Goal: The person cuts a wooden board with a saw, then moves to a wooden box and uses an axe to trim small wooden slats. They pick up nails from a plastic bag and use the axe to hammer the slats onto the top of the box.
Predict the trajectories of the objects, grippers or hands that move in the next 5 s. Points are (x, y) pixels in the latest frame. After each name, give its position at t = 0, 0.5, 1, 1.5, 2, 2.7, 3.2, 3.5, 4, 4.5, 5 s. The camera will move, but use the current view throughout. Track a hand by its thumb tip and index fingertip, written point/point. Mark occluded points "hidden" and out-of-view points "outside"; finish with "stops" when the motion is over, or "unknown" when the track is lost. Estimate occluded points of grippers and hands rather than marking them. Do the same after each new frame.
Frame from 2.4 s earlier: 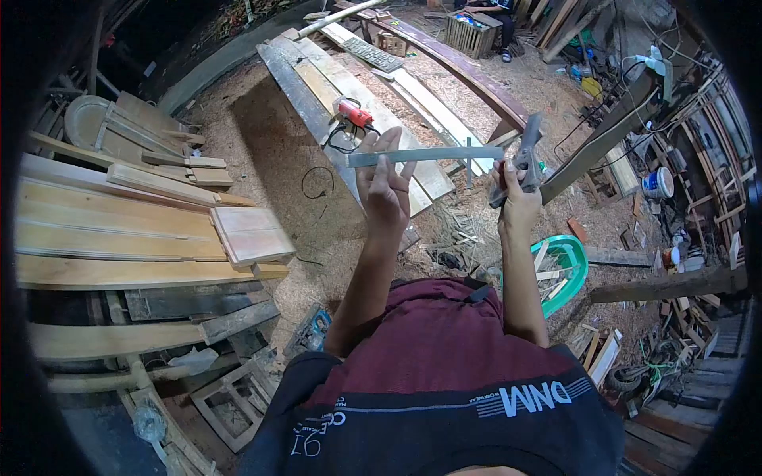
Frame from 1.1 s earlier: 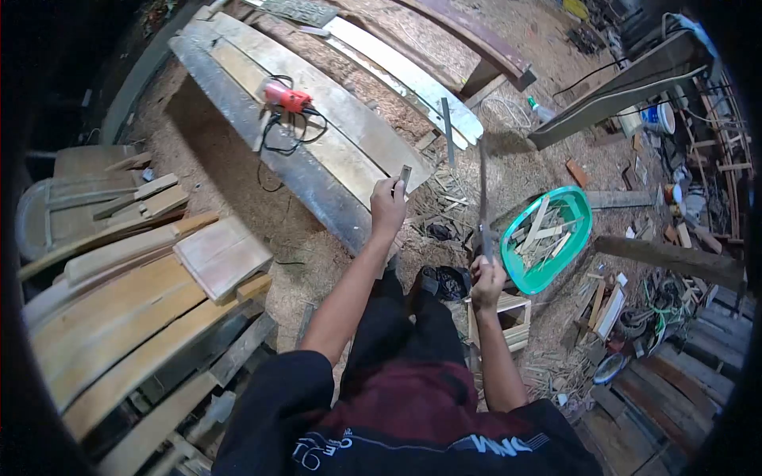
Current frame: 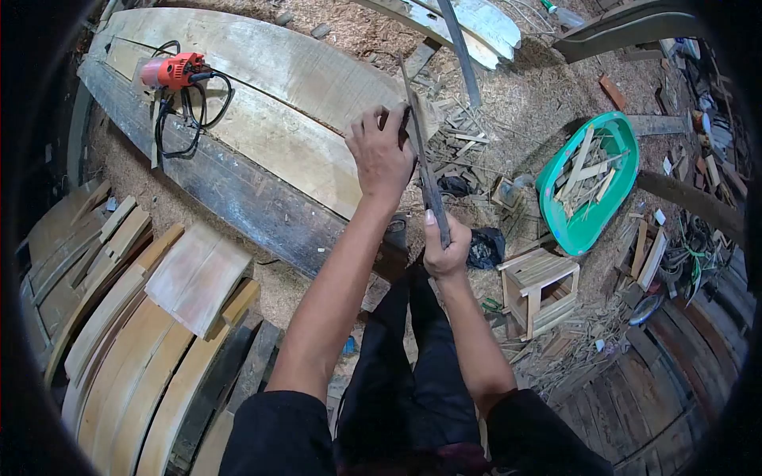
hand saw with grey handle: (425, 161) (427, 163) (431, 164) (426, 149) (426, 155) (415, 109) (430, 136) (429, 132) (430, 129) (406, 78) (408, 79)
thin grey wooden strip: (405, 123) (405, 128) (407, 121) (405, 120) (404, 118) (399, 103) (397, 92) stops
left hand: (400, 137)/(401, 105) (404, 136)/(404, 106) (396, 118)/(365, 94) (396, 118)/(364, 94) (396, 117)/(364, 94) (375, 89)/(331, 76) stops
right hand: (428, 213)/(433, 233) (430, 217)/(435, 238) (440, 219)/(441, 237) (438, 202)/(440, 221) (441, 211)/(441, 227) (429, 161)/(433, 180) (447, 183)/(454, 204) (447, 190)/(453, 211) (455, 186)/(458, 210) (431, 119)/(438, 144) (433, 123)/(441, 148)

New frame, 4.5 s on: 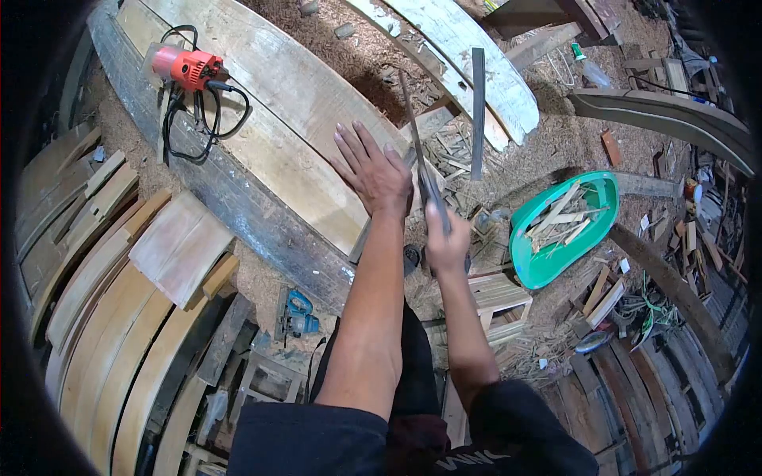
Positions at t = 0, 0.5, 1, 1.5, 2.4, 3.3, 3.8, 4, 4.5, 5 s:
hand saw with grey handle: (420, 158) (422, 163) (428, 197) (433, 230) (432, 219) (424, 180) (422, 160) (436, 223) (425, 174) (427, 200)
right hand: (432, 208)/(431, 226) (432, 214)/(433, 231) (435, 246)/(433, 263) (439, 287)/(437, 301) (442, 277)/(442, 294) (436, 224)/(437, 244) (433, 200)/(435, 223) (444, 284)/(445, 304) (437, 220)/(434, 240) (436, 253)/(433, 269)

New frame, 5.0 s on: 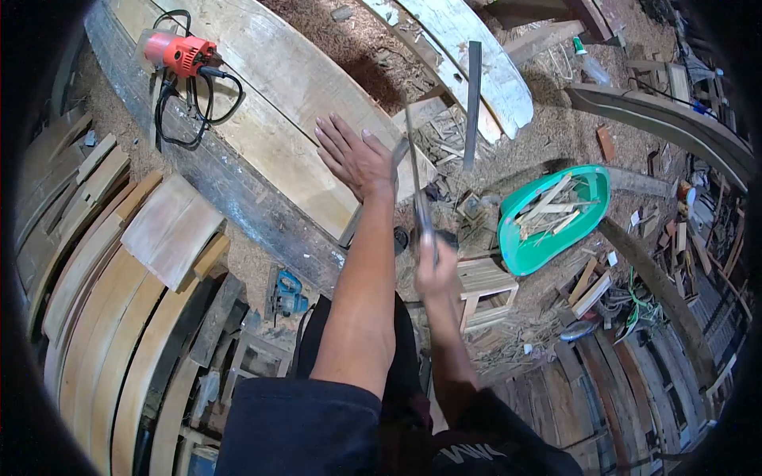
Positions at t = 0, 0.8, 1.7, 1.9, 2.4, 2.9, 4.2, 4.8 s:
hand saw with grey handle: (418, 190) (419, 203) (422, 218) (413, 151) (419, 206) (420, 215) (413, 158) (423, 224)
right hand: (424, 242)/(421, 257) (427, 262)/(420, 273) (432, 266)/(428, 282) (425, 197)/(421, 216) (425, 258)/(420, 273) (429, 265)/(423, 280) (420, 193)/(416, 212) (431, 272)/(425, 290)

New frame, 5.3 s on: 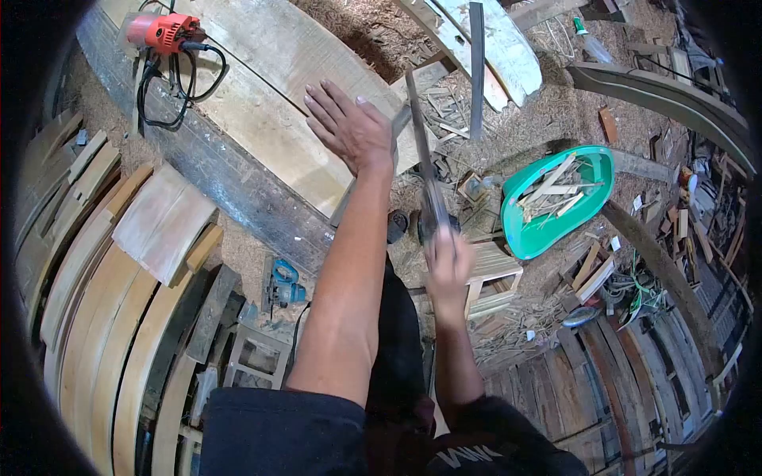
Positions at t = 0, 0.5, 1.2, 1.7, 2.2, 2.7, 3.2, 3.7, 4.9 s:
hand saw with grey handle: (426, 169) (417, 116) (428, 150) (432, 173) (430, 218) (431, 200) (432, 166) (432, 176) (432, 219)
thin grey wooden strip: (399, 122) (399, 123) (410, 137) (416, 138) (417, 132) (417, 133) (417, 133) (419, 138) hidden
right hand: (441, 229)/(432, 250) (430, 166)/(424, 189) (426, 183)/(414, 200) (426, 222)/(418, 236) (420, 268)/(423, 282) (424, 250)/(421, 263) (421, 209)/(419, 226) (416, 228)/(415, 246) (426, 262)/(420, 275)

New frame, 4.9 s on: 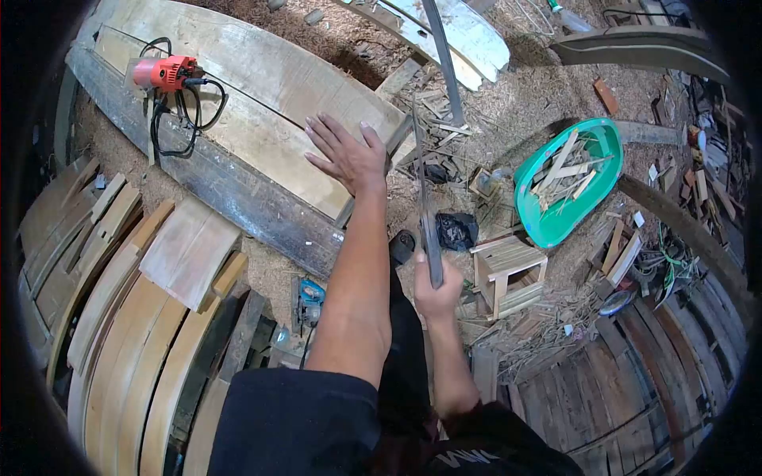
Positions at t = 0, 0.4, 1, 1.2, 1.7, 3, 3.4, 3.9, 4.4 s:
hand saw with grey handle: (424, 200) (421, 196) (419, 143) (420, 163) (419, 162) (363, 103) (365, 104) (353, 74) (363, 78)
thin grey wooden strip: hidden (397, 138) (396, 138) (396, 137) (396, 139) (349, 98) (344, 85) stops
right hand: (423, 242)/(422, 257) (421, 240)/(420, 251) (416, 201)/(418, 217) (415, 209)/(417, 223) (419, 213)/(425, 232) (376, 151)/(382, 165) (384, 157)/(395, 172) (364, 114)/(376, 132) (380, 120)/(392, 137)

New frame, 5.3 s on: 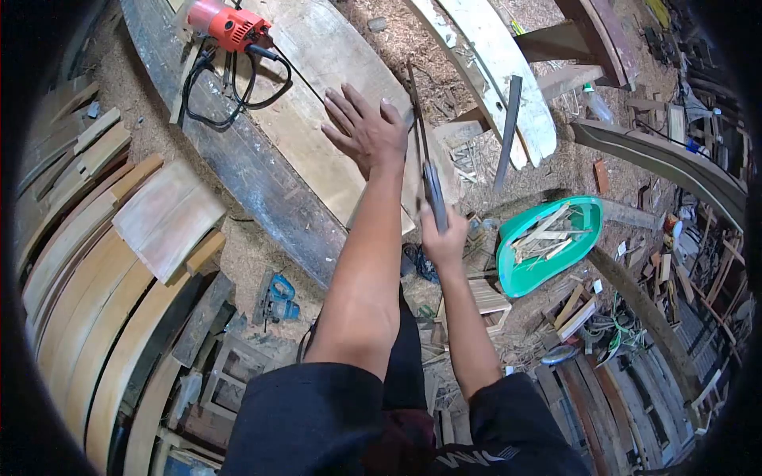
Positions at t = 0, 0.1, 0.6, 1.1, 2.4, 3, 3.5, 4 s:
hand saw with grey handle: (426, 155) (430, 176) (421, 121) (427, 176) (439, 160) (431, 117) (437, 125) (430, 153)
thin grey wooden strip: (407, 121) (408, 119) (409, 119) (408, 119) (415, 104) (415, 105) (420, 110) (413, 129)
left hand: (386, 101)/(342, 85) (384, 103)/(342, 86) (386, 105)/(344, 87) (386, 104)/(343, 85) (398, 90)/(358, 69) (396, 93)/(358, 70) (397, 93)/(358, 69) (393, 112)/(364, 85)
right hand: (425, 206)/(425, 214) (428, 215)/(427, 225) (425, 189)/(427, 200) (424, 225)/(424, 233) (442, 207)/(446, 222) (438, 174)/(441, 192) (439, 173)/(438, 190) (430, 196)/(432, 214)

